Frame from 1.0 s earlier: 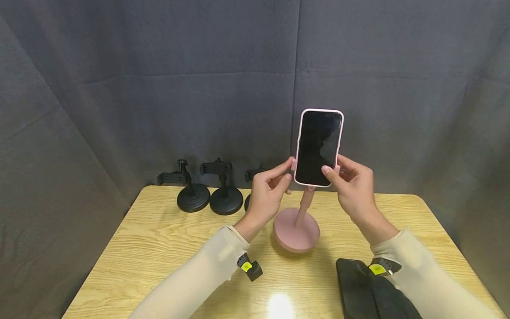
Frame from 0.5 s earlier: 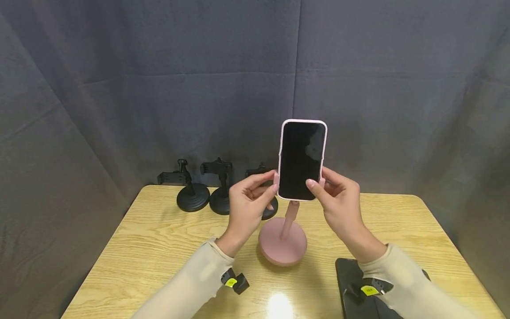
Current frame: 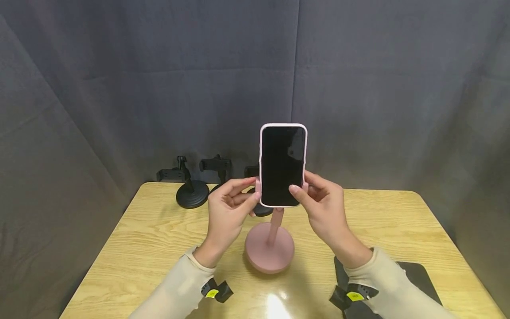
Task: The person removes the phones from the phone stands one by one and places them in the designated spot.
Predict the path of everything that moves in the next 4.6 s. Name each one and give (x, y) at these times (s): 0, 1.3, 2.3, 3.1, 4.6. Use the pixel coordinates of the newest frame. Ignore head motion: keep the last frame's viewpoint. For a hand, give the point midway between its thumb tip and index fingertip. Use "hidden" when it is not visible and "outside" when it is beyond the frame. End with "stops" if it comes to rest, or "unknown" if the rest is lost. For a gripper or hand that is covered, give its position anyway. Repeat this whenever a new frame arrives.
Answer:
smartphone in pink case: (283, 165) (270, 189) (262, 189) stops
pink phone stand: (274, 229) (267, 244) stops
left hand: (259, 186) (247, 208) (243, 206) (249, 200) (248, 199)
right hand: (290, 178) (278, 200) (264, 184) stops

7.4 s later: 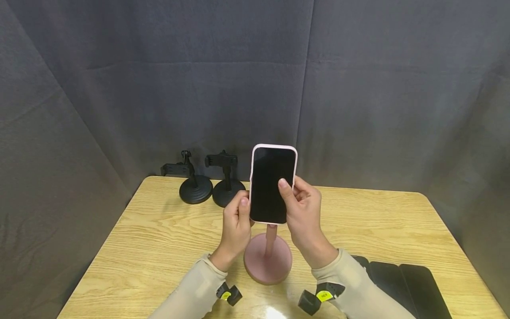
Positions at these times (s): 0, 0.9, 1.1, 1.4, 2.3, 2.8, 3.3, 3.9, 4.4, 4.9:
right hand: (277, 177) (277, 176) (277, 176) (279, 175) (283, 173) (285, 170) (274, 173) (276, 177) stops

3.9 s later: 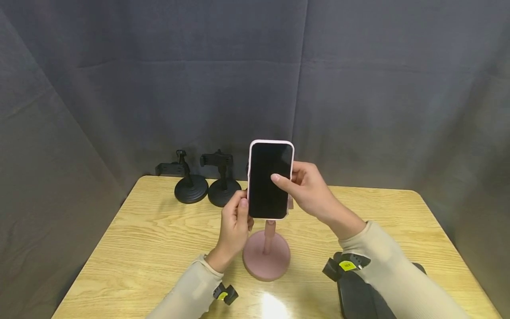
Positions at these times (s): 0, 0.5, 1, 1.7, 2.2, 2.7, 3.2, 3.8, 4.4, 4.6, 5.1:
smartphone in pink case: (270, 179) (271, 182) (272, 182) (276, 181) (280, 177) (282, 176) (284, 175) (285, 175) (304, 149) (310, 149) (314, 150)
left hand: (253, 197) (253, 197) (253, 197) (256, 195) (258, 195) (258, 195) (259, 194) (259, 194) (259, 199) (261, 199) (265, 196)
right hand: (271, 176) (271, 180) (272, 180) (277, 176) (280, 169) (284, 168) (286, 165) (289, 166) (309, 143) (315, 142) (319, 144)

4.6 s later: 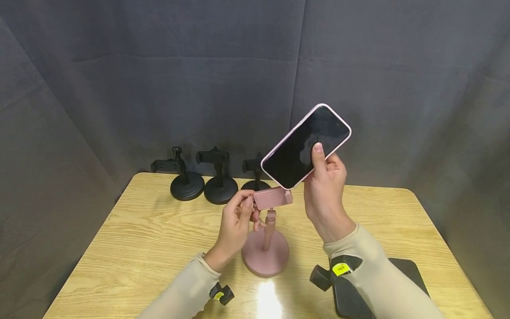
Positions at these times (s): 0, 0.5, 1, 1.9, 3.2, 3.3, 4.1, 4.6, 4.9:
smartphone in pink case: (306, 147) (310, 148) (314, 150) (328, 169) (334, 198) (334, 201) (327, 219) (325, 224) (327, 226)
right hand: (311, 141) (315, 143) (320, 144) (332, 158) (335, 188) (335, 190) (330, 207) (328, 211) (329, 212)

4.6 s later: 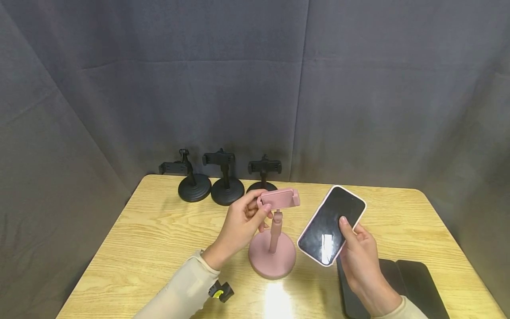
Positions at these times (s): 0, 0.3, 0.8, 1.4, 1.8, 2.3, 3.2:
smartphone in pink case: (331, 225) (334, 227) (335, 229) (339, 230) (340, 230) (341, 233) hidden
pink phone stand: (276, 234) (276, 234) (275, 230) (275, 225) (280, 221) (283, 216) hidden
left hand: (271, 198) (272, 198) (274, 193) (279, 187) (284, 180) (288, 175) unknown
right hand: (334, 211) (336, 213) (337, 215) (340, 216) stops

